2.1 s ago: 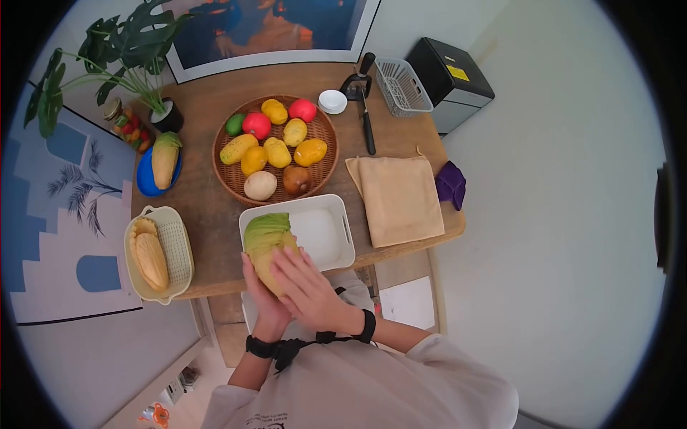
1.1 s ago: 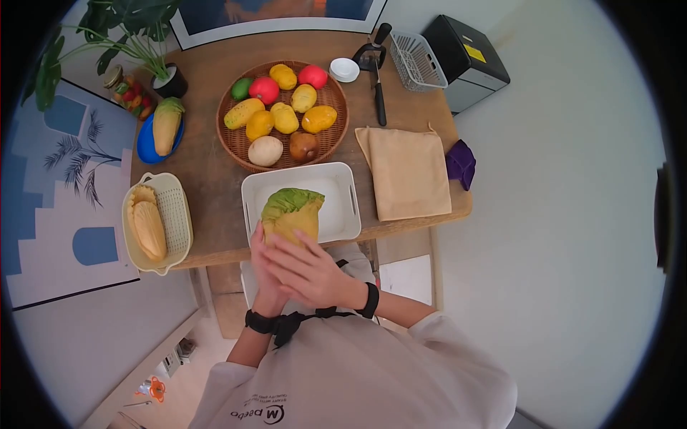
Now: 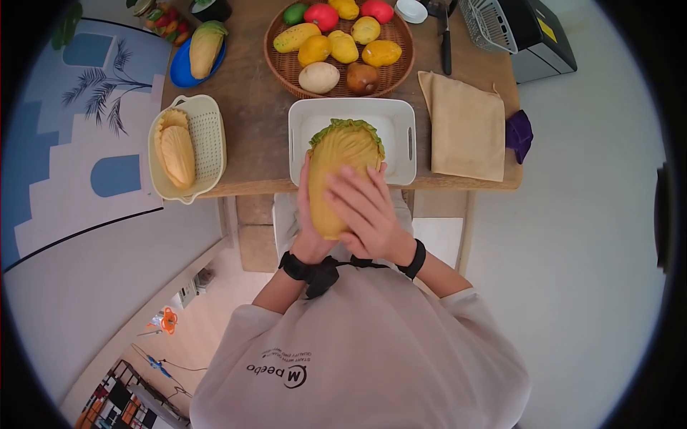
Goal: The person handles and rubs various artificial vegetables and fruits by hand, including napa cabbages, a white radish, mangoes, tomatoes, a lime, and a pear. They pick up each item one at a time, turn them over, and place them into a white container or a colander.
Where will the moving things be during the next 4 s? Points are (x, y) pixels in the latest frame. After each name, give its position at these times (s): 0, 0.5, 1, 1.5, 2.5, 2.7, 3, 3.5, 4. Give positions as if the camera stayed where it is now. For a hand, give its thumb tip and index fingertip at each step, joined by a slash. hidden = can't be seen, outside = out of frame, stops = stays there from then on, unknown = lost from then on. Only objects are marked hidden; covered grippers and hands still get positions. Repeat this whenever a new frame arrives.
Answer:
large yellow-green napa cabbage: (342, 176) (340, 165) (334, 165) (342, 162) (354, 160) (355, 165) (360, 165) (351, 163) (358, 168)
left hand: (307, 157)/(352, 144) (299, 156)/(343, 144) (298, 158)/(328, 143) (317, 171)/(322, 144) (369, 188)/(335, 130) (374, 195)/(339, 129) (369, 196)/(342, 132) (345, 180)/(336, 134) (362, 193)/(341, 137)
right hand: (341, 227)/(330, 191) (343, 209)/(330, 189) (331, 205)/(324, 179) (322, 221)/(311, 187) (343, 176)/(337, 142) (360, 161)/(354, 130) (373, 165)/(363, 131) (344, 182)/(336, 138) (369, 170)/(356, 130)

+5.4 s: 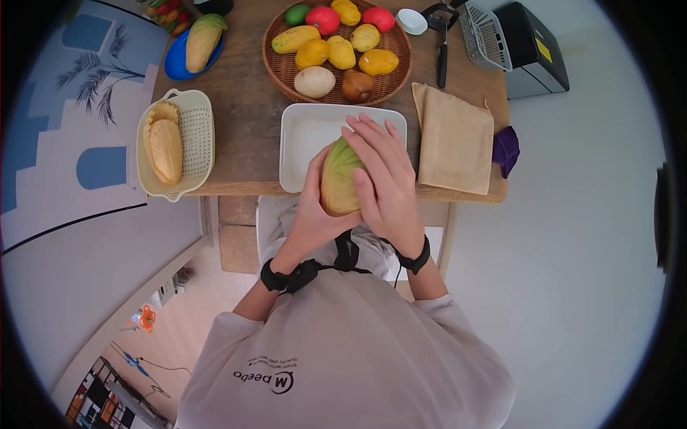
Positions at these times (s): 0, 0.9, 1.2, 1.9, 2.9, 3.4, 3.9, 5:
left hand: (371, 210)/(335, 144) (362, 207)/(325, 145) (359, 206)/(328, 141) (337, 196)/(342, 149) (360, 213)/(342, 155) (369, 216)/(341, 150) unknown
right hand: (359, 165)/(349, 131) (357, 163)/(352, 131) (370, 154)/(353, 133) (368, 177)/(352, 143) (372, 194)/(353, 159) (385, 164)/(366, 137) (370, 179)/(355, 143) (390, 157)/(387, 122)

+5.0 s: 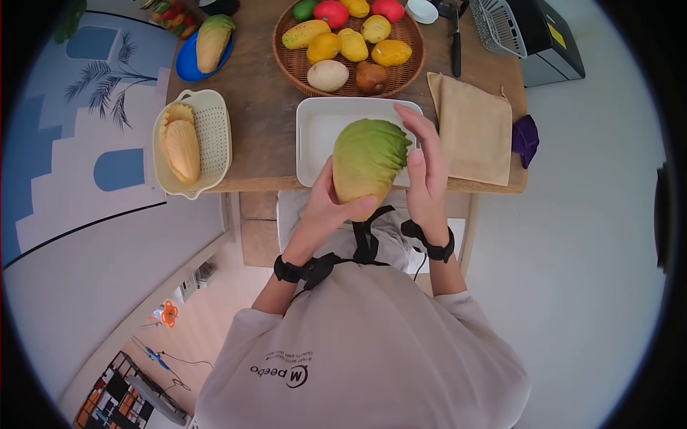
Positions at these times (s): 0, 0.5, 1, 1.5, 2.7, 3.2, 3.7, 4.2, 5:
large yellow-green napa cabbage: (367, 166) (398, 139) (391, 151) (392, 150) (382, 161) (380, 162) (379, 157) (376, 164) (382, 155)
left hand: (378, 200)/(356, 151) (401, 196)/(364, 127) (375, 156)/(363, 104) (369, 151)/(359, 98) (330, 131)/(344, 89) (329, 129)/(357, 100) (330, 125)/(362, 102) (344, 131)/(362, 106) (352, 135)/(368, 116)
right hand: (404, 148)/(400, 113) (405, 157)/(393, 136) (403, 167)/(382, 141) (398, 174)/(386, 148) (385, 192)/(387, 158) (367, 207)/(386, 152) (363, 204)/(393, 143) (382, 191)/(395, 135) (381, 190)/(396, 135)

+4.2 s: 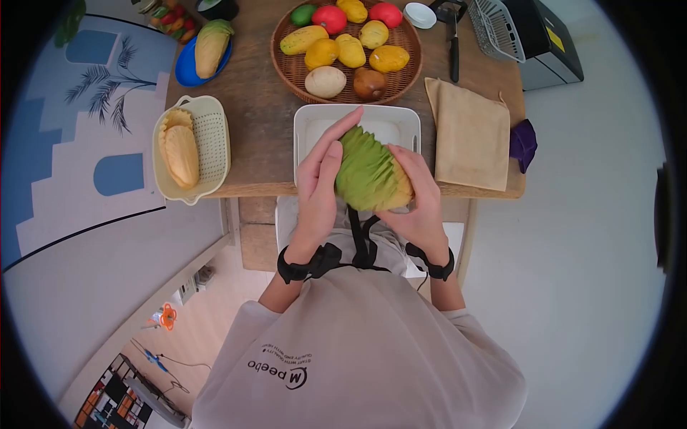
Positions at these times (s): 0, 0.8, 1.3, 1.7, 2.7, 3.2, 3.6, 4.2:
large yellow-green napa cabbage: (372, 173) (379, 163) (379, 159) (367, 178) (368, 170) (358, 183) (370, 177) (377, 166)
left hand: (340, 141)/(359, 114) (349, 145)/(364, 125) (350, 145)/(362, 123) (342, 144)/(355, 125) (345, 155)/(357, 135) (341, 153)/(351, 130) (342, 153)/(355, 129) (343, 157)/(360, 135)
right hand: (379, 198)/(391, 144) (377, 198)/(393, 143) (379, 193)/(397, 140) (378, 204)/(378, 150) (376, 198)/(382, 145) (376, 205)/(369, 155) (378, 204)/(384, 151) (369, 200)/(390, 144)

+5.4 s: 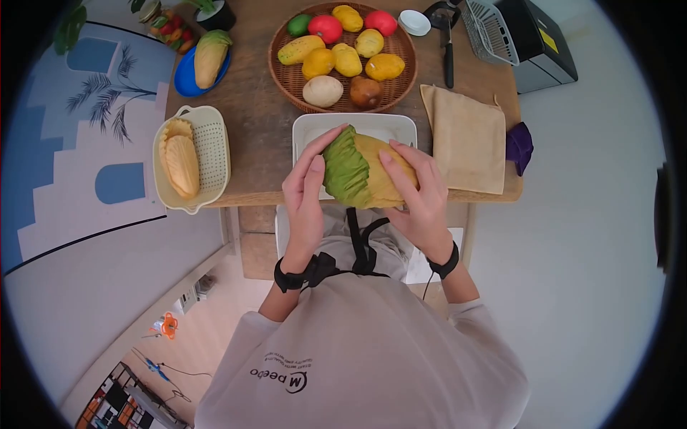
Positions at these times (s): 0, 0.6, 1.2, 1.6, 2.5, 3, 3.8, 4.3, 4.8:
large yellow-green napa cabbage: (368, 169) (361, 160) (344, 194) (341, 211) (329, 167) (333, 167) (328, 169) (339, 179) (351, 178)
left hand: (317, 153)/(340, 131) (301, 154)/(324, 123) (337, 170)/(364, 148) (353, 175)/(376, 148) (286, 162)/(320, 138) (289, 157)/(327, 135) (280, 171)/(320, 144) (296, 171)/(335, 148) (300, 157)/(341, 142)
right hand: (391, 198)/(376, 157) (350, 203)/(381, 145) (345, 214)/(382, 166) (335, 223)/(369, 172) (339, 206)/(347, 153) (347, 190)/(360, 132) (332, 226)/(332, 175) (362, 206)/(363, 154) (348, 211)/(345, 168)

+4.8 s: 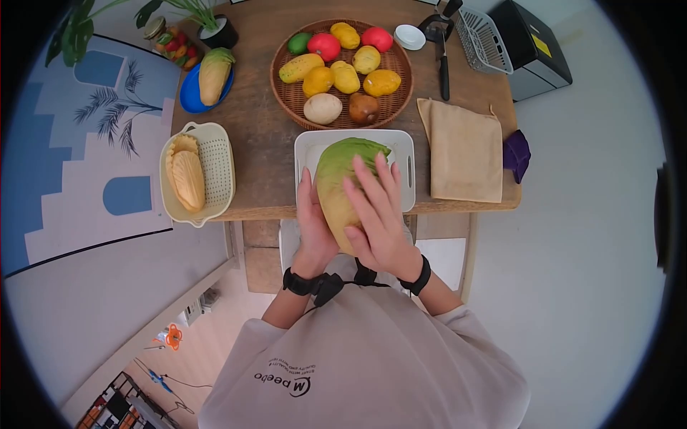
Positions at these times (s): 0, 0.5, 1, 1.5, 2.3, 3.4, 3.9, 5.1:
large yellow-green napa cabbage: (350, 192) (333, 193) (353, 194) (353, 197) (361, 191) (358, 224) (354, 218) (360, 195)
left hand: (301, 173)/(340, 158) (285, 185)/(333, 163) (302, 186)/(344, 168) (316, 185)/(350, 167) (317, 173)/(349, 157) (323, 183)/(354, 173) (318, 186)/(353, 177) (310, 157)/(348, 146)
right hand: (347, 223)/(344, 183) (332, 247)/(319, 217) (335, 246)/(325, 211) (367, 217)/(375, 167) (375, 220)/(401, 157) (375, 212)/(369, 172) (366, 211)/(362, 173) (366, 218)/(376, 175)

